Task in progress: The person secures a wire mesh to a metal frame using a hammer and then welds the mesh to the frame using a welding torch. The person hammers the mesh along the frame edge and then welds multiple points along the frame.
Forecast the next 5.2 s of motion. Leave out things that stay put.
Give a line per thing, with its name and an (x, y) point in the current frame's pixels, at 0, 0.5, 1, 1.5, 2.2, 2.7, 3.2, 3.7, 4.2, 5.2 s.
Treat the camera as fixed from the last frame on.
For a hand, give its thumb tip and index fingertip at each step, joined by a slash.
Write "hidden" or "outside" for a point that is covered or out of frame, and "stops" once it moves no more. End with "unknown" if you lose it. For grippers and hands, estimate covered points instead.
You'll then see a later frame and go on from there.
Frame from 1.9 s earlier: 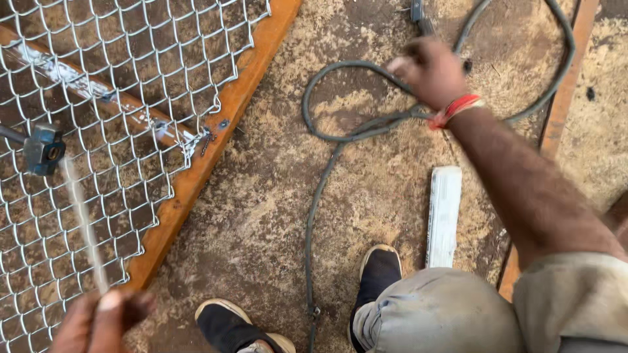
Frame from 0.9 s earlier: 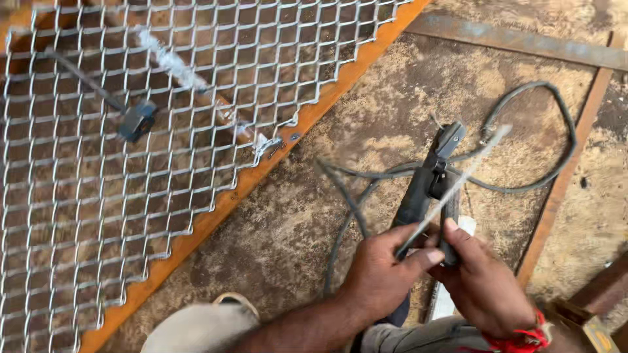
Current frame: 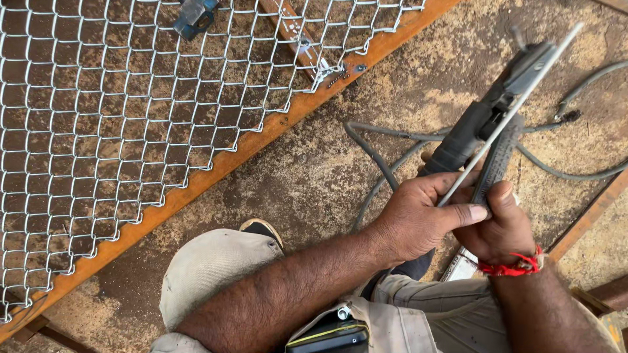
welding electrode rod: (512, 113) (359, 99) (325, 74) (302, 87) (303, 75) (305, 95) (386, 70) (406, 74) (364, 60) (351, 80)
black welding electrode holder with cable: (486, 118) (507, 145) (519, 159) (526, 168) (528, 196) (618, 164) (563, 149) (540, 167) (505, 171) (496, 173)
left hand: (479, 214)/(486, 190) (352, 139)/(363, 126) (294, 105)/(305, 84) (276, 107)/(283, 95) (274, 100)/(280, 90) (281, 110)/(280, 100) (387, 69)/(384, 68) (433, 80)/(432, 74) (408, 75)/(404, 69) (381, 85)/(381, 80)
right hand: (507, 184)/(448, 162) (566, 158)/(528, 155) (521, 176)/(521, 168) (480, 214)/(485, 206) (477, 201)/(476, 177) (545, 185)/(525, 140) (540, 196)/(480, 164) (562, 222)/(471, 179) (545, 221)/(455, 182) (540, 223)/(455, 181)

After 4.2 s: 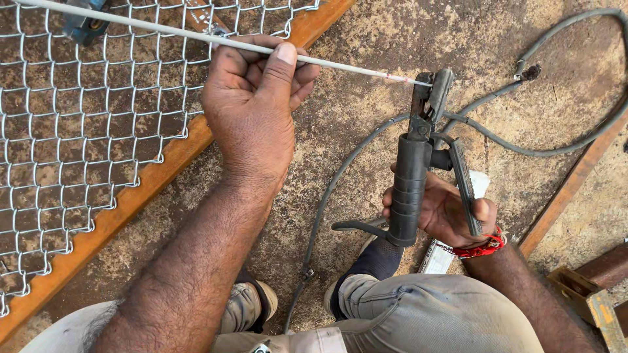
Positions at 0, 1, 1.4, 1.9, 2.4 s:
welding electrode rod: (222, 40) (228, 67) (202, 65) (214, 76) (317, 62)
black welding electrode holder with cable: (419, 155) (415, 156) (403, 156) (402, 157) (410, 158)
left hand: (283, 53)/(279, 47) (265, 69)/(266, 64) (269, 72)/(266, 66) (291, 86)/(290, 75) (317, 161)/(316, 157)
right hand: (485, 207)/(396, 171) (479, 209)/(395, 170) (460, 205)/(389, 171) (457, 205)/(393, 170) (449, 185)/(399, 164)

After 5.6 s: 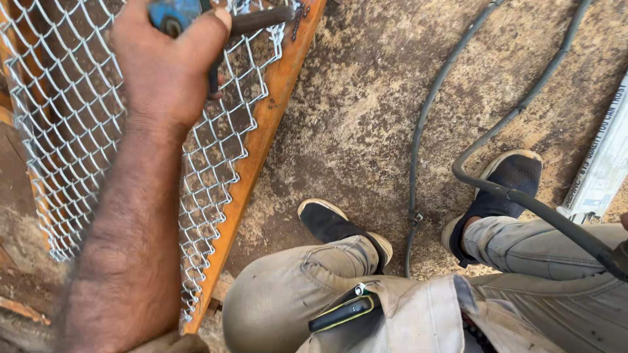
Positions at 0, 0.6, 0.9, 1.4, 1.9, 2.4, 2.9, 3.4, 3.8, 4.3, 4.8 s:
welding electrode rod: hidden hidden (478, 39) (369, 29) (345, 52) (341, 46) (391, 61) (385, 41) (379, 37) (377, 40) (378, 44)
black welding electrode holder with cable: (618, 260) outside (578, 212) (439, 166) (422, 185) (416, 173) (439, 178) (448, 167) (446, 160) stops
hammer with blue head: (191, 18) outside outside (249, 17) stops
left hand: (219, 15)/(198, 3) (236, 14)/outside (244, 17)/outside (252, 37)/outside (262, 37)/outside (261, 37)/outside (259, 31)/outside (259, 35)/outside (261, 32)/outside stops
right hand: (599, 234)/(613, 218) (597, 277)/outside (490, 280)/(592, 217) (372, 222)/(480, 173) (366, 238)/(463, 186) (362, 232)/(457, 173) (442, 180)/(428, 173) (384, 218)/(470, 178) (379, 214)/(463, 172) stops

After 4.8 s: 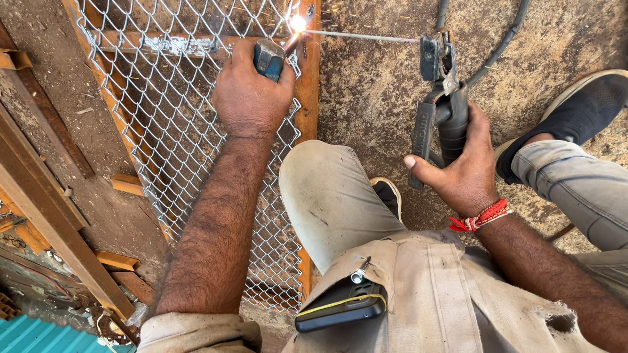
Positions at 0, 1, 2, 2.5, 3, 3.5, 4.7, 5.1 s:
welding electrode rod: (362, 36) (363, 32) (361, 38) (356, 44) (362, 34) (356, 38) (570, 67) (502, 75)
black welding electrode holder with cable: (446, 100) (450, 99) (446, 101) (438, 105) (449, 104) (442, 101) (579, 186) (526, 164)
hammer with blue head: (271, 58) (272, 59) (274, 59) (271, 60) (273, 59) (273, 59) (276, 59) (268, 78)
left hand: (283, 63)/(257, 48) (283, 64)/(256, 47) (285, 64)/(257, 47) (284, 65)/(256, 50) (282, 64)/(257, 47) (283, 63)/(255, 47) (294, 52)/(264, 52) (288, 70)/(260, 72)
right hand: (409, 160)/(466, 102) (412, 158)/(472, 103) (413, 159)/(466, 107) (415, 167)/(458, 110) (410, 167)/(473, 106) (405, 164)/(469, 103) (517, 241)/(579, 195) (484, 207)/(527, 171)

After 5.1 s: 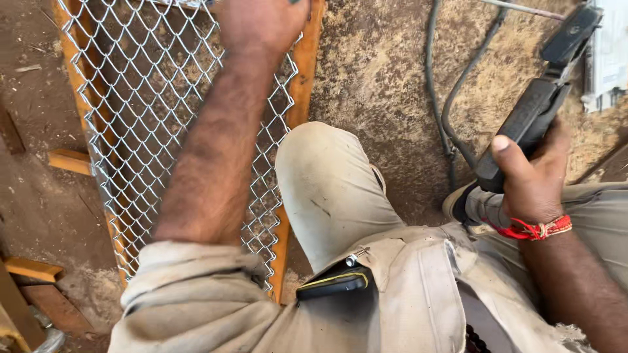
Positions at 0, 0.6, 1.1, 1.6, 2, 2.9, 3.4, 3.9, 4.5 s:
welding electrode rod: (520, 8) (494, 29) (425, 12) (465, 18) (446, 23) (377, 30) stops
black welding electrode holder with cable: (538, 100) (524, 108) (501, 95) (523, 104) (510, 105) (446, 93) stops
hammer with blue head: outside (271, 26) (287, 28) (280, 36) (280, 34) (284, 33) (290, 33) stops
left hand: outside (285, 31)/(263, 11) (299, 33)/(277, 7) (296, 38)/(273, 18) (291, 41)/(271, 28) (291, 37)/(267, 19) (294, 39)/(273, 23) stops
right hand: (498, 145)/(534, 113) (484, 155)/(525, 119) (462, 147)/(508, 108) (477, 153)/(527, 119) (469, 155)/(518, 120) (413, 150)/(467, 94) (412, 151)/(463, 96) stops

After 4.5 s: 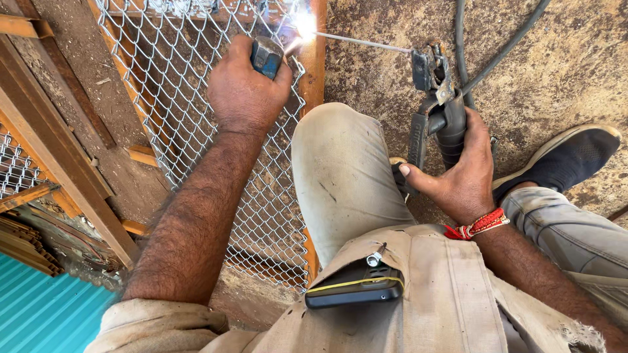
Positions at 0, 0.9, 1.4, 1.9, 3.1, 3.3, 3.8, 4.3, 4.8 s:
welding electrode rod: (361, 42) (361, 44) (362, 38) (357, 42) (390, 29) (385, 33) (360, 41) stops
black welding electrode holder with cable: (442, 106) (439, 107) (446, 104) (440, 105) (454, 100) (454, 103) (442, 103) (437, 101) (437, 102)

